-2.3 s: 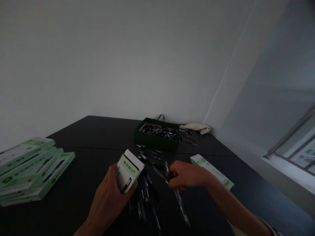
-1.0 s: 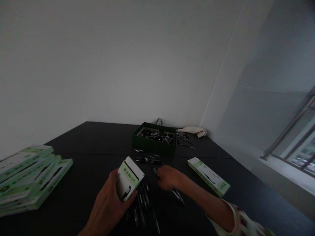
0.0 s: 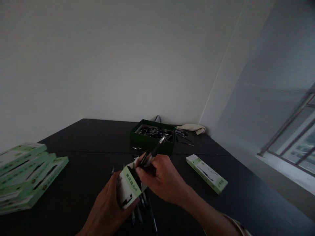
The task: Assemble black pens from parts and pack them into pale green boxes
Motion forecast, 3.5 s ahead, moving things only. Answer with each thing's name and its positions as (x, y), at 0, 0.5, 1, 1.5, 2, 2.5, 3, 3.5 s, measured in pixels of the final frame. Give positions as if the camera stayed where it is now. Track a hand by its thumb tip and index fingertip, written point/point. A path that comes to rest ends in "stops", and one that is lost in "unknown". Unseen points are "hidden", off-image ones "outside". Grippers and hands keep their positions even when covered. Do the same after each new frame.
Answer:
pale green pen box: (129, 186) (128, 186) (123, 186) (123, 186) (127, 190) (121, 185) (133, 197) (209, 152)
left hand: (132, 194)/(123, 175) (132, 193)/(124, 174) (131, 194)/(121, 174) (130, 193)/(119, 174) (132, 196)/(124, 178) (129, 190)/(119, 176) (131, 187)/(131, 178) (125, 182)/(124, 170)
right hand: (138, 169)/(136, 173) (137, 182)/(135, 183) (135, 177)/(129, 161) (130, 171)/(124, 160) (131, 169)/(129, 165) (131, 182)/(125, 168) (148, 177)/(147, 160) (211, 149)/(207, 149)

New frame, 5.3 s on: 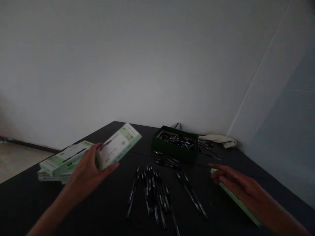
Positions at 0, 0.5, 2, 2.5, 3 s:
pale green pen box: (117, 146) (171, 193) (165, 194) (147, 180) (144, 188)
bunch of black pens: (158, 193) (158, 193) (158, 193) (163, 195) (157, 176)
left hand: (114, 161)/(102, 146) (155, 205)/(152, 178) unknown
right hand: (214, 178)/(202, 167) (165, 192)/(169, 203) (180, 203)/(165, 188) (150, 200)/(162, 183) (152, 179)/(154, 175)

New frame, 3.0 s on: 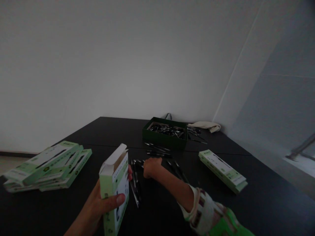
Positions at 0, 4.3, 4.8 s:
pale green pen box: (115, 190) (104, 218) (120, 206)
right hand: (144, 171)/(146, 166) (122, 190)/(118, 177) (131, 179)/(125, 171)

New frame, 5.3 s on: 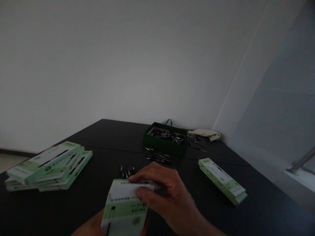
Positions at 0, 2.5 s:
pale green pen box: (127, 208) (221, 174)
left hand: (126, 233)/(143, 225) (124, 167)/(121, 159)
right hand: (138, 191)/(130, 180) (229, 165)/(227, 161)

